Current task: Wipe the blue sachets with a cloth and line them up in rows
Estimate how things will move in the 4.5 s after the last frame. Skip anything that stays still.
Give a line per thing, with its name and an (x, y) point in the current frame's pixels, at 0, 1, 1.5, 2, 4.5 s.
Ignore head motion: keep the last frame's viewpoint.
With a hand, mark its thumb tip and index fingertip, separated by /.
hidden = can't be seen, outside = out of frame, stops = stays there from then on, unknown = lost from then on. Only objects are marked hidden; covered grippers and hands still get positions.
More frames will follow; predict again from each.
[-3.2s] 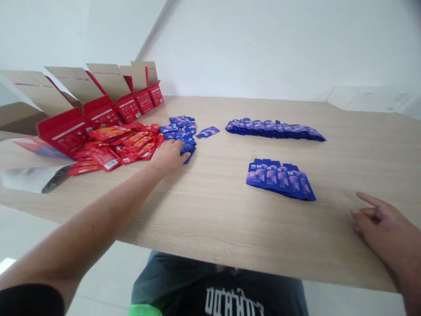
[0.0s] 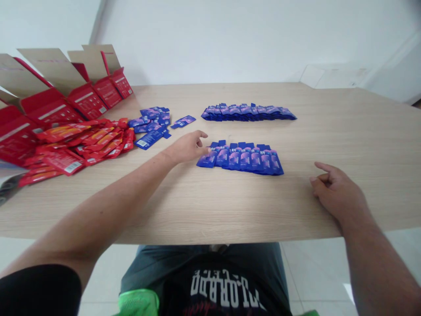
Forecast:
blue sachet: (184, 122) (184, 122) (187, 122) (178, 138) (200, 155)
blue sachet: (149, 139) hidden hidden hidden (166, 154)
left hand: (210, 150)/(206, 137) (181, 120)/(178, 114) (186, 130)/(179, 129) (179, 123)/(180, 125) (166, 150)/(163, 150)

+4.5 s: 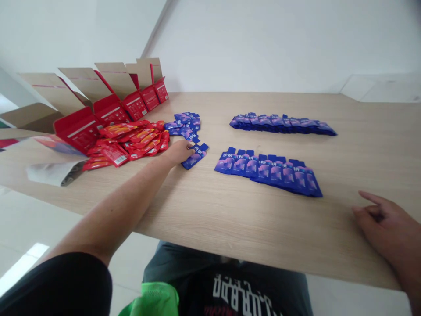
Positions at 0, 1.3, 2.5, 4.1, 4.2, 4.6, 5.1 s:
blue sachet: (195, 156) (217, 159) stops
blue sachet: hidden (193, 136) (201, 149) (206, 157) stops
blue sachet: hidden hidden hidden (189, 124) (189, 124) (192, 126) (219, 150)
left hand: (195, 152)/(192, 152) (194, 136)/(186, 128) (199, 144)/(195, 149) (195, 132)/(192, 132) (195, 131)/(192, 132) (188, 125)/(188, 124) (205, 129)/(208, 133)

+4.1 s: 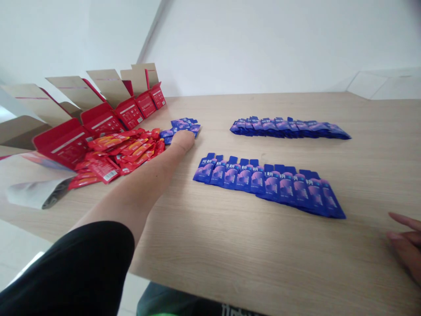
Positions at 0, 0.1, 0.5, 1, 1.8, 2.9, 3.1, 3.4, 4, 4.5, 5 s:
overlapping bunch of blue sachets: (301, 190) (301, 190) (301, 190) (301, 190) (301, 190) (301, 190) (298, 188) (279, 183) (266, 178) (263, 170) (265, 149)
blue sachet: (257, 178) (257, 178) (257, 178) (257, 178) (257, 178) (257, 178) (258, 177) (257, 176) (252, 173) (253, 167) (257, 147)
blue sachet: (244, 176) (244, 176) (244, 176) (244, 176) (244, 176) (244, 176) (245, 175) (245, 174) (246, 172) (247, 166) (252, 147)
blue sachet: (231, 174) (231, 174) (231, 174) (231, 174) (231, 174) (231, 174) (232, 173) (233, 173) (240, 172) (243, 167) (249, 148)
blue sachet: (218, 171) (218, 171) (218, 171) (218, 171) (218, 171) (218, 171) (220, 170) (223, 168) (232, 162) hidden hidden
blue sachet: (205, 169) (205, 169) (205, 169) (205, 169) (205, 169) (205, 169) (210, 169) (215, 168) hidden hidden hidden
blue sachet: (186, 132) (186, 132) (189, 134) (219, 168) (205, 177) (200, 167) (204, 163) (210, 160) hidden hidden hidden
left hand: (194, 139)/(190, 139) (193, 139)/(190, 139) (185, 133)/(185, 132) (200, 144)/(205, 147) unknown

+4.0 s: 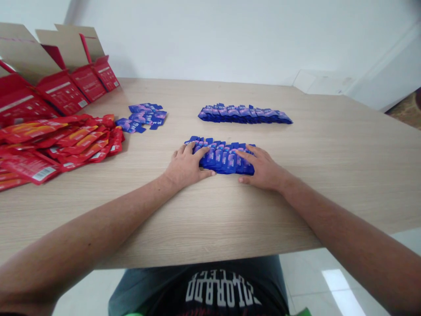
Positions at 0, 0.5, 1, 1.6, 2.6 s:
overlapping bunch of blue sachets: (231, 159) (228, 152) (230, 134) (229, 132) (238, 133)
blue sachet: (219, 156) (220, 151) (223, 133) (222, 131) (228, 132)
blue sachet: (213, 155) (214, 150) (219, 133) (218, 131) (223, 132)
blue sachet: (207, 155) (210, 151) (216, 134) (215, 130) (218, 129)
left hand: (214, 173)/(208, 147) (221, 166)/(211, 143) (227, 145)/(216, 128) (222, 141)/(213, 124) (219, 139)/(211, 123)
right hand: (238, 180)/(238, 151) (229, 171)/(235, 145) (231, 149)/(235, 128) (230, 145)/(234, 126) (248, 144)/(251, 124)

